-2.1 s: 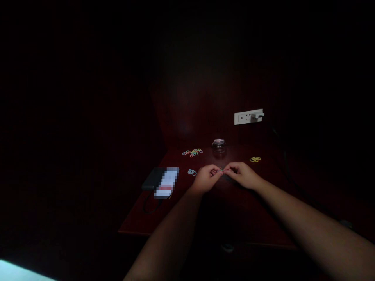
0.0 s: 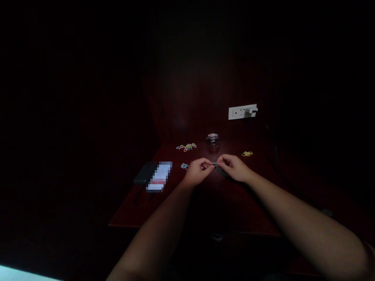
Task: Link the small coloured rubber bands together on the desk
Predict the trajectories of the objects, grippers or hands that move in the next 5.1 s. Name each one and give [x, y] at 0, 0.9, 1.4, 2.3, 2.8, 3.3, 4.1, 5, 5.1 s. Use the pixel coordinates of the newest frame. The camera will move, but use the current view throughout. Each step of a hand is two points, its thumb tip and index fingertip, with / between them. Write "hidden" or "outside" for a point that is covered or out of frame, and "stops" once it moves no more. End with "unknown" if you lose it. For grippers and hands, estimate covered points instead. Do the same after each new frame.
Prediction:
left hand: [214, 166]/[213, 166] [214, 167]/[211, 167] [215, 168]/[214, 167] [212, 169]/[210, 169] [215, 170]/[212, 167] [215, 169]/[213, 168] [216, 169]/[212, 168] [218, 173]/[214, 172] [218, 173]/[214, 172]
right hand: [218, 163]/[218, 165] [216, 170]/[215, 169] [214, 169]/[218, 171] [215, 171]/[216, 172] [216, 168]/[215, 170] [215, 169]/[217, 170] [215, 171]/[217, 171] [218, 170]/[224, 171] [218, 170]/[223, 169]

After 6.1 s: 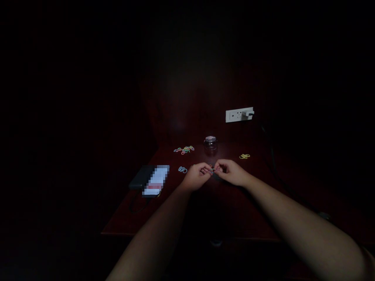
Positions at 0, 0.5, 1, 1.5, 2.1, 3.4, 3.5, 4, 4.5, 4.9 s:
right hand: [214, 172]/[216, 173] [215, 171]/[216, 171] [217, 173]/[216, 172] [217, 173]/[212, 166] [214, 170]/[214, 169] [215, 169]/[215, 171] stops

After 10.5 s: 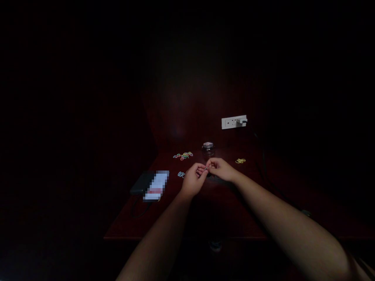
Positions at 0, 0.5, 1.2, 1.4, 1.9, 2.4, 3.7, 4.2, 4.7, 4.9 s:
pale blue-green rubber band: [207, 169] [207, 172] [208, 174] [208, 173] [208, 174] [207, 174] hidden [181, 188] stops
left hand: [207, 172]/[206, 169] [206, 172]/[205, 168] [208, 176]/[206, 170] [208, 175]/[207, 172] [207, 174]/[207, 173] [207, 174]/[207, 173] [188, 178]/[185, 173] [183, 174]/[183, 172] stops
right hand: [206, 171]/[208, 170] [208, 175]/[209, 175] [207, 176]/[210, 177] [208, 175]/[210, 176] [209, 176]/[210, 177] [209, 176]/[210, 178] [215, 167]/[216, 173] stops

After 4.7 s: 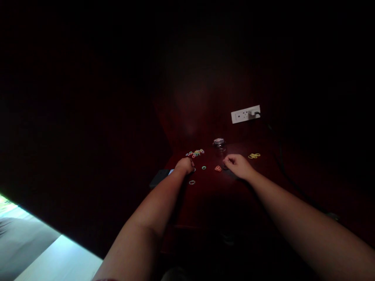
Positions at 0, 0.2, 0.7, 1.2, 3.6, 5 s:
light green rubber band: hidden hidden [197, 153] [197, 153] hidden [211, 150]
right hand: [223, 161]/[225, 167] [222, 161]/[224, 167] [223, 162]/[225, 167] [223, 162]/[225, 167] [216, 179]/[226, 184] [217, 172]/[219, 171]

